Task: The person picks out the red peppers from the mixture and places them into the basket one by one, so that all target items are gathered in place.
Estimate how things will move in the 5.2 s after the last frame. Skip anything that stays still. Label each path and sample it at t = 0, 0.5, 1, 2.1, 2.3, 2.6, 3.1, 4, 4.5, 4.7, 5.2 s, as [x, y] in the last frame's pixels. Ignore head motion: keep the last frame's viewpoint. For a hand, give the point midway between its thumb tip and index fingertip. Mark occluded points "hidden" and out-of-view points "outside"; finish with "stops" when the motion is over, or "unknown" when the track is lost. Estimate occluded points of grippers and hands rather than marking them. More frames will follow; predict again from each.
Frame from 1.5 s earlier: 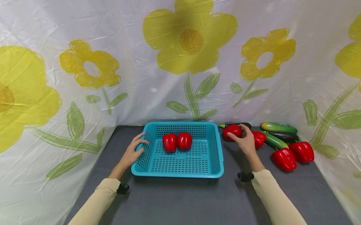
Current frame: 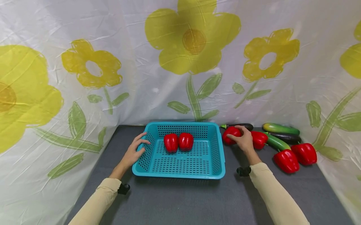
red bell pepper: [232, 135] [232, 134] [233, 131] [239, 133] [239, 132] [239, 131] [237, 133] [232, 131] [225, 127] [221, 126] [213, 127]
right hand: [225, 130] [225, 129] [227, 127] [233, 129] [234, 128] [234, 127] [234, 128] [230, 126] [222, 122] [219, 121] [211, 122]

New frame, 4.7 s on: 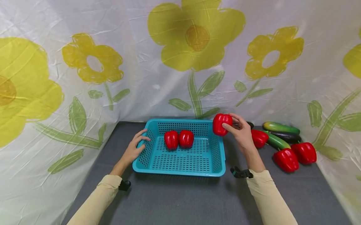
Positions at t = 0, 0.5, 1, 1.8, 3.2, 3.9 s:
red bell pepper: [222, 124] [214, 126] [207, 127] [200, 131] [200, 135] [203, 141]
right hand: [220, 119] [212, 120] [204, 121] [196, 125] [195, 129] [197, 124]

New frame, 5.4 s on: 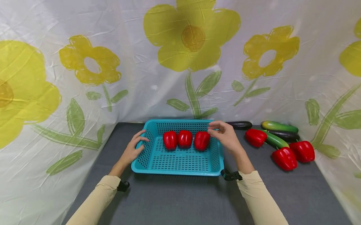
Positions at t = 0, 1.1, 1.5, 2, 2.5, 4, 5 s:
right hand: [202, 128] [226, 133] [235, 136] [249, 131] [252, 130] [248, 133] [247, 130]

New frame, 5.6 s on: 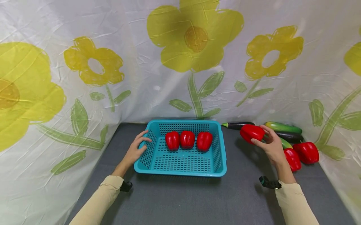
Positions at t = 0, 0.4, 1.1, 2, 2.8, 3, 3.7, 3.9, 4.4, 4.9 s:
red bell pepper: [252, 134] [247, 137] [247, 138] [245, 134] [236, 133] [233, 132] [225, 130] [221, 132] [212, 134] [200, 135]
right hand: [248, 131] [245, 135] [245, 132] [243, 128] [229, 129] [227, 128] [221, 127] [219, 128] [209, 129] [197, 129]

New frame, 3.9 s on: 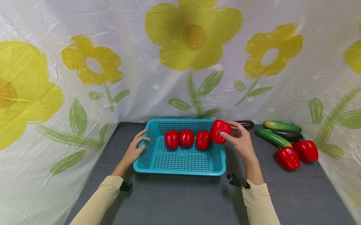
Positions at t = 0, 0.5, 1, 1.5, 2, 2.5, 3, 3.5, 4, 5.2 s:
red bell pepper: [221, 131] [211, 133] [199, 134] [190, 138] [182, 141] [176, 145] [172, 149] [170, 151] [170, 155] [159, 159]
right hand: [218, 127] [208, 128] [196, 128] [186, 132] [178, 135] [172, 139] [167, 142] [165, 144] [165, 148] [168, 143]

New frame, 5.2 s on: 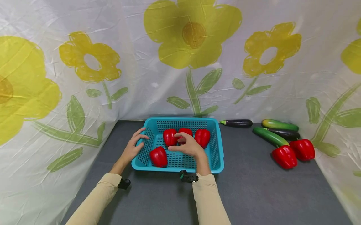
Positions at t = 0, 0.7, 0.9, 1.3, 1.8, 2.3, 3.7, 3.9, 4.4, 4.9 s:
right hand: [167, 141] [177, 137] [182, 134] [191, 133] [198, 134] [209, 136] [256, 145] [259, 147] [274, 145] [283, 145]

